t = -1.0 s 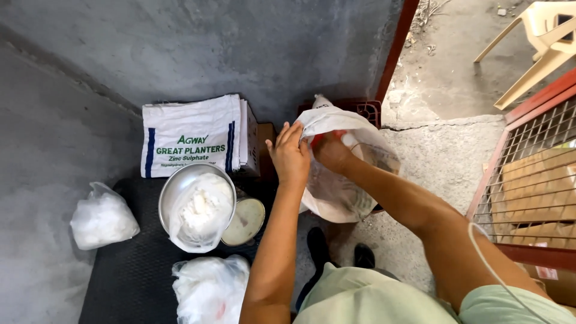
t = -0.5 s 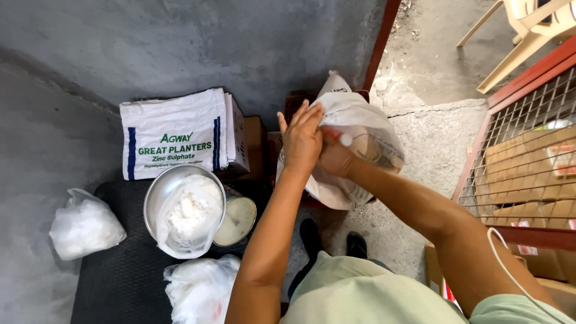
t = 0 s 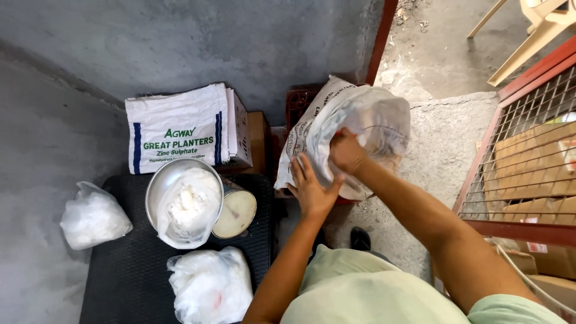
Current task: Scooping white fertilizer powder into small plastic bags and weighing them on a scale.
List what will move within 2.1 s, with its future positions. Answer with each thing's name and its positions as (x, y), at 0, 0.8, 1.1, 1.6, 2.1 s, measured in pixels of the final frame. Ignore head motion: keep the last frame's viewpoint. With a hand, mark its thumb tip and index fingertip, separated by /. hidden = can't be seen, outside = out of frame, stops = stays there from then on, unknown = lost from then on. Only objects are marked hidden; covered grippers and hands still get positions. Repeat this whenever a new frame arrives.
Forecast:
large white woven sack: (347, 140) (340, 152) (334, 162) (337, 161) (340, 162)
red plastic scoop: (330, 136) (342, 146) (328, 156) (322, 150) (324, 172)
left hand: (344, 177)/(300, 155) (301, 161)/(293, 140) (297, 153)/(291, 133) stops
right hand: (333, 155)/(338, 148) (354, 155)/(348, 149) (346, 160)/(342, 155) (337, 157)/(333, 155) (332, 180)/(332, 169)

